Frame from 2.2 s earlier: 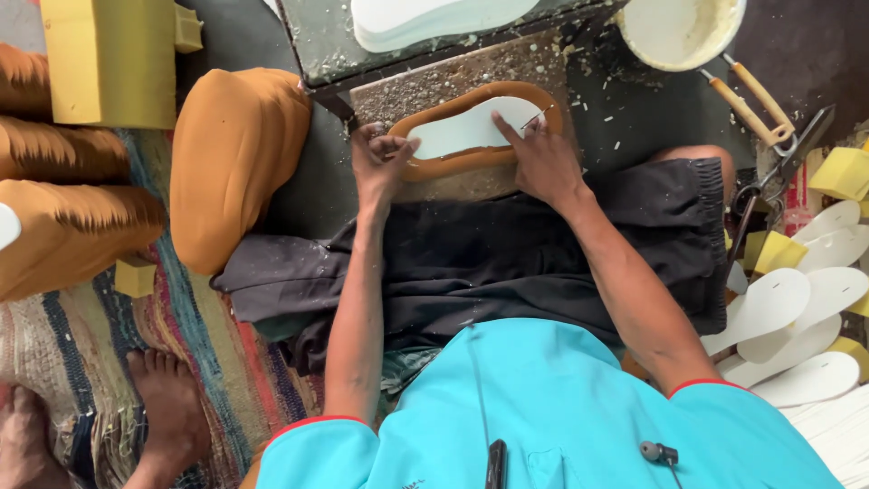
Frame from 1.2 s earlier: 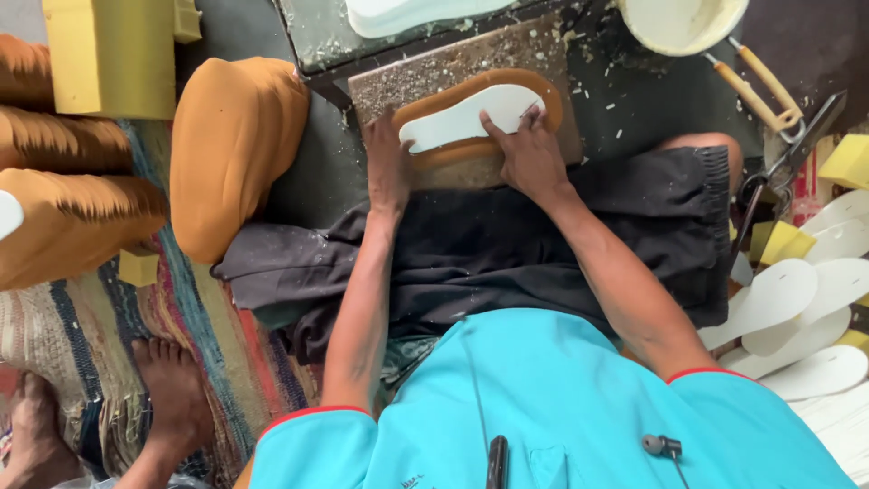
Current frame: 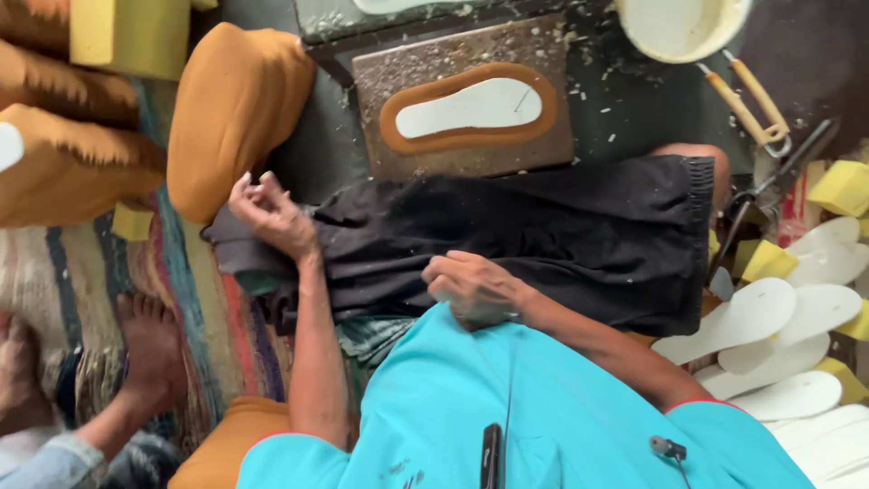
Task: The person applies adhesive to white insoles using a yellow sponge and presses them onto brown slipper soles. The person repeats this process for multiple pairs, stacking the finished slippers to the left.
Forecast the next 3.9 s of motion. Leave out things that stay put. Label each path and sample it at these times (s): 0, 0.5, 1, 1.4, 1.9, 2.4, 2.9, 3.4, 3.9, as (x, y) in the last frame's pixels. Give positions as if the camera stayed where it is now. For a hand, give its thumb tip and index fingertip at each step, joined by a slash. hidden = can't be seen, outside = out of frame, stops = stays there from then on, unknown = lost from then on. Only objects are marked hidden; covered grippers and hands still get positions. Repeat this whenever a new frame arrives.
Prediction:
brown slipper sole: hidden (221, 114) (357, 165) (451, 93) (456, 90) (455, 104) (469, 98) stops
left hand: (275, 176)/(257, 177) (185, 87)/(165, 84) (355, 182)/(365, 165) (351, 157)/(358, 125) (370, 109)/(367, 92) (380, 118)/(364, 110) (314, 150)/(299, 141) (363, 6)/outside (359, 3)/outside
right hand: (453, 299)/(453, 295) (484, 246)/(486, 240) (432, 172)/(456, 100) (535, 100)/(540, 85) (532, 97)/(548, 88) (515, 108)/(534, 105) (554, 98)/(565, 93) (624, 120)/(624, 118) outside

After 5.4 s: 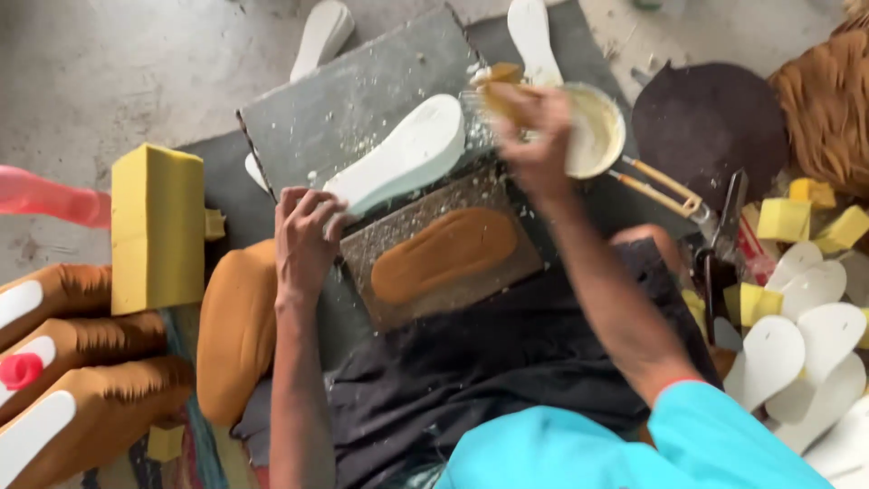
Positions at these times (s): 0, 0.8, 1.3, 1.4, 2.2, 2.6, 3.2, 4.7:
yellow sponge: (505, 98) (439, 76) (307, 189) (349, 221) (525, 103) (436, 123) stops
white insole: (401, 152) (401, 152) (401, 152) (401, 152) (416, 152) (292, 244) (400, 301) (443, 241)
left hand: (341, 220)/(343, 205) (341, 215)/(340, 198) (422, 98)/(453, 35) (416, 95)/(433, 46) (349, 210)/(349, 193) (227, 291)/(216, 286) (325, 322)/(317, 313) (399, 261)/(373, 254)
right hand: (499, 127)/(510, 97) (442, 104)/(427, 82) (352, 227)/(345, 203) (365, 247)/(350, 220) (517, 121)/(530, 88) (437, 164)/(434, 121) (475, 234)/(474, 205) (495, 256)/(467, 231)

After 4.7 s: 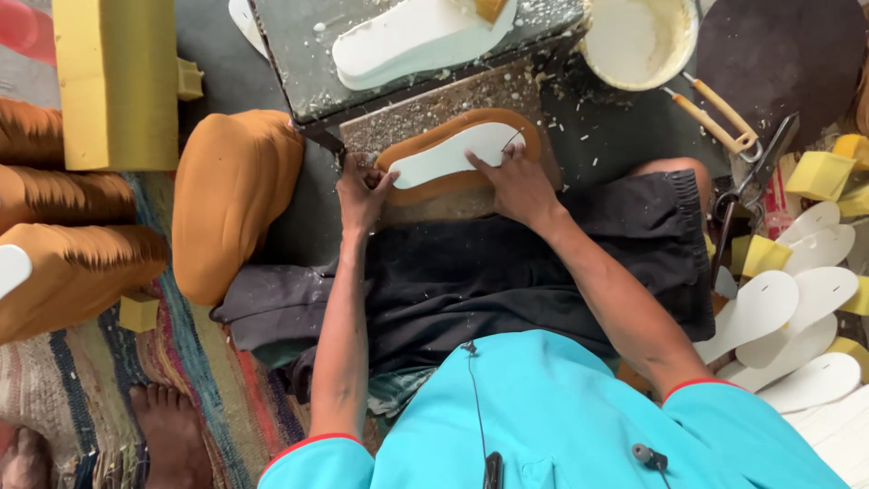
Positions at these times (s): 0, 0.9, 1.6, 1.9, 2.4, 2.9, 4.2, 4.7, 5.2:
yellow sponge: (489, 7) (489, 7) (489, 7) (489, 7) (489, 7) (489, 7) outside (642, 37) (403, 17)
white insole: (455, 155) (480, 166) (480, 166) (480, 166) hidden hidden hidden hidden hidden
brown slipper sole: hidden (209, 204) (340, 254) (444, 264) (461, 159) (458, 163) (471, 167) stops
left hand: (395, 173)/(368, 160) (269, 181)/(241, 162) (364, 238)/(375, 222) (420, 294)/(423, 237) (392, 177)/(380, 152) (382, 181)/(366, 175) (371, 89)/(359, 61) (365, 95)/(361, 69) (362, 101)/(364, 67)
right hand: (501, 185)/(476, 152) (586, 169)/(570, 157) (513, 235)/(544, 172) (510, 242)/(500, 221) (533, 130)/(539, 115) (508, 147)/(527, 135) outside (631, 63)/(636, 42) (421, 38)/outside

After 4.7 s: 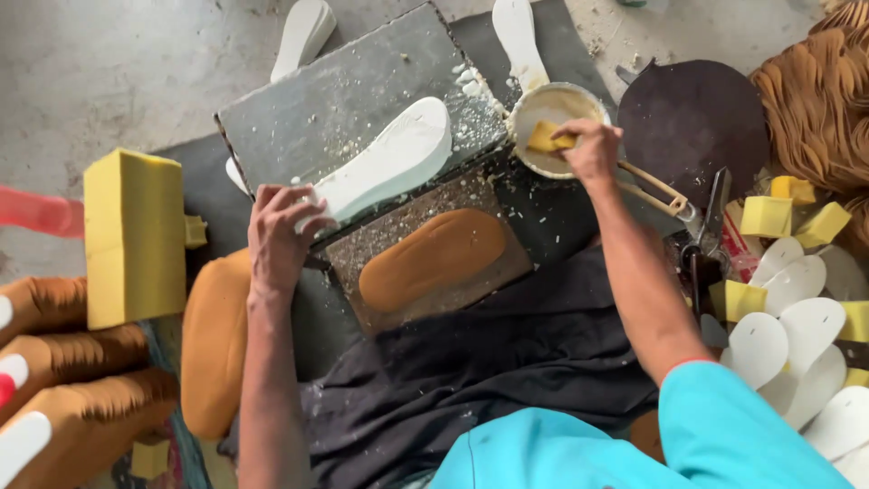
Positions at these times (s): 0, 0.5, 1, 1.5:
yellow sponge: (549, 137) (337, 179) (340, 160) (287, 203)
left hand: (330, 223)/(322, 204) (327, 228)/(325, 203) (328, 249)/(323, 227) (405, 121)/(443, 43)
right hand: (556, 150)/(554, 134) (368, 174)/(346, 152) (379, 170)/(347, 149) (345, 216)/(336, 184)

